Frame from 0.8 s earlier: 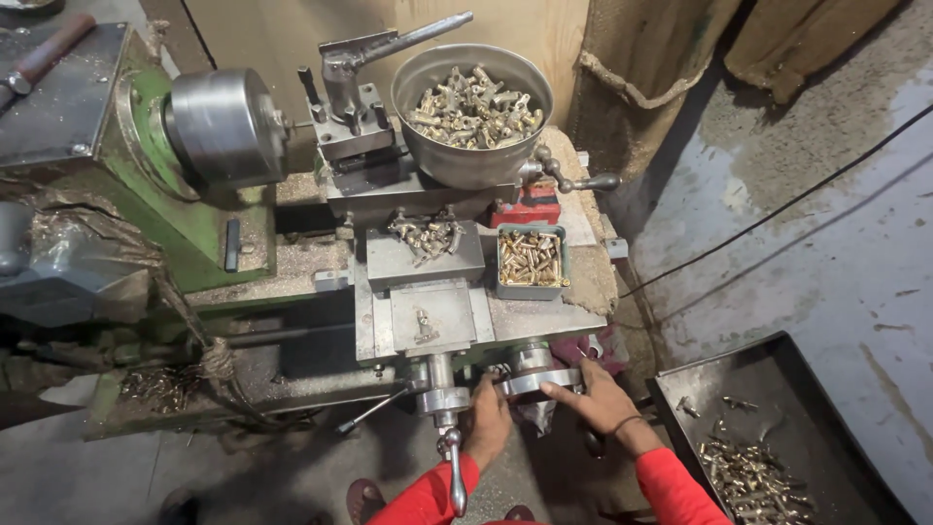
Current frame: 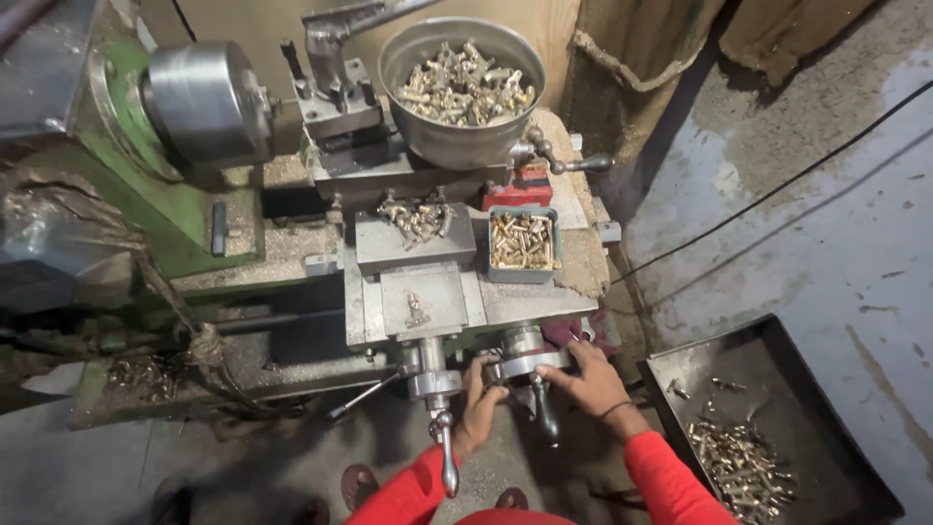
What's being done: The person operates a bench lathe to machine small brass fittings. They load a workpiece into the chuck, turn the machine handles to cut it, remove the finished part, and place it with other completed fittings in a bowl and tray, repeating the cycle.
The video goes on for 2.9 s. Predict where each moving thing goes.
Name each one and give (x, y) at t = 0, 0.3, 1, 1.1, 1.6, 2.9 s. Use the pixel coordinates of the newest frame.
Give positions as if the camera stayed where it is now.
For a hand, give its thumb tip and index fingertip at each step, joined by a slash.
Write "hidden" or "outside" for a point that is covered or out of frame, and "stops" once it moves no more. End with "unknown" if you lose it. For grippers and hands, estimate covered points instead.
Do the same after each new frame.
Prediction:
left hand: (503, 392)/(494, 363) (523, 392)/(480, 346) (503, 394)/(480, 391) (506, 396)/(479, 394) (488, 389)/(479, 383) unknown
right hand: (544, 371)/(568, 343) (507, 380)/(546, 346) (561, 360)/(577, 345) (552, 362)/(561, 358) (545, 367)/(569, 340) (478, 391)/(500, 379)

